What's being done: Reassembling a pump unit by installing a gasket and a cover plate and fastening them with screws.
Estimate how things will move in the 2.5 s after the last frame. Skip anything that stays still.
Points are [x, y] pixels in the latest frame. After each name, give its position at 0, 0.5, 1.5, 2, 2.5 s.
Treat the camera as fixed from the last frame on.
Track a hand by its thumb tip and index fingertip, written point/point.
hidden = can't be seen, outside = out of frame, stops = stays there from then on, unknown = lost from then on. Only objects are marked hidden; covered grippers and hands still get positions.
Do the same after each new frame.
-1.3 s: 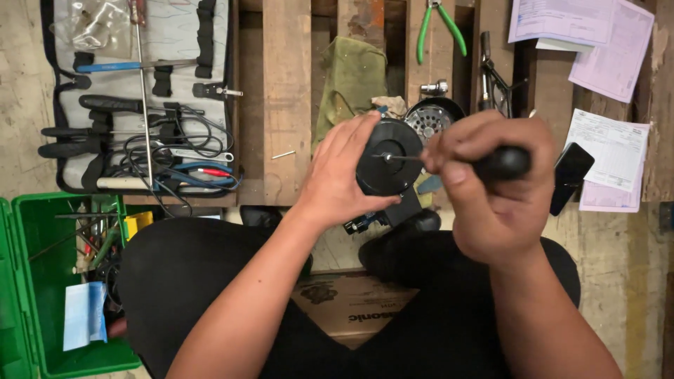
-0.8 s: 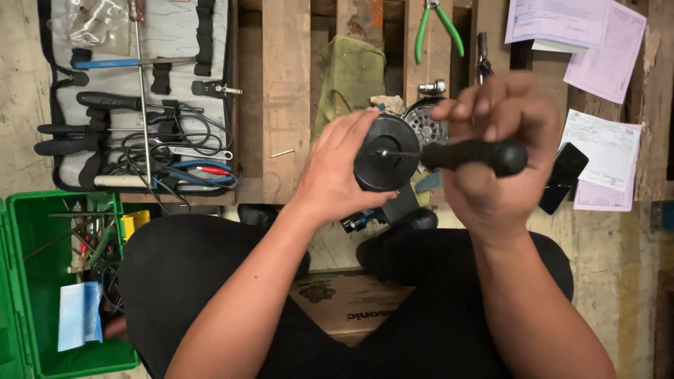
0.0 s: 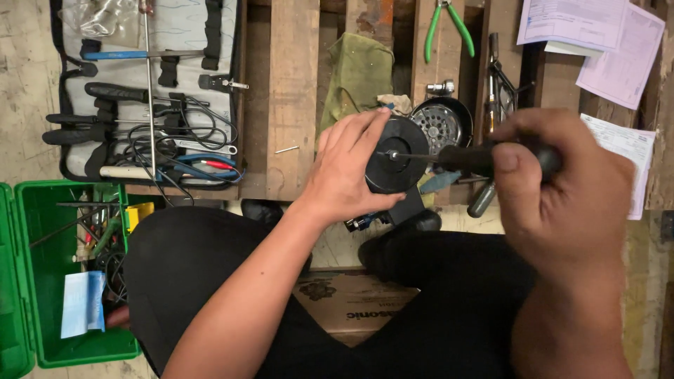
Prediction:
left hand: [400, 197]/[388, 115] [401, 196]/[386, 115] [403, 196]/[385, 114] [403, 195]/[390, 121] [402, 197]/[398, 140]
right hand: [513, 155]/[504, 136] [496, 180]/[504, 144] [492, 168]/[523, 114] [503, 185]/[513, 124] [473, 179]/[501, 141]

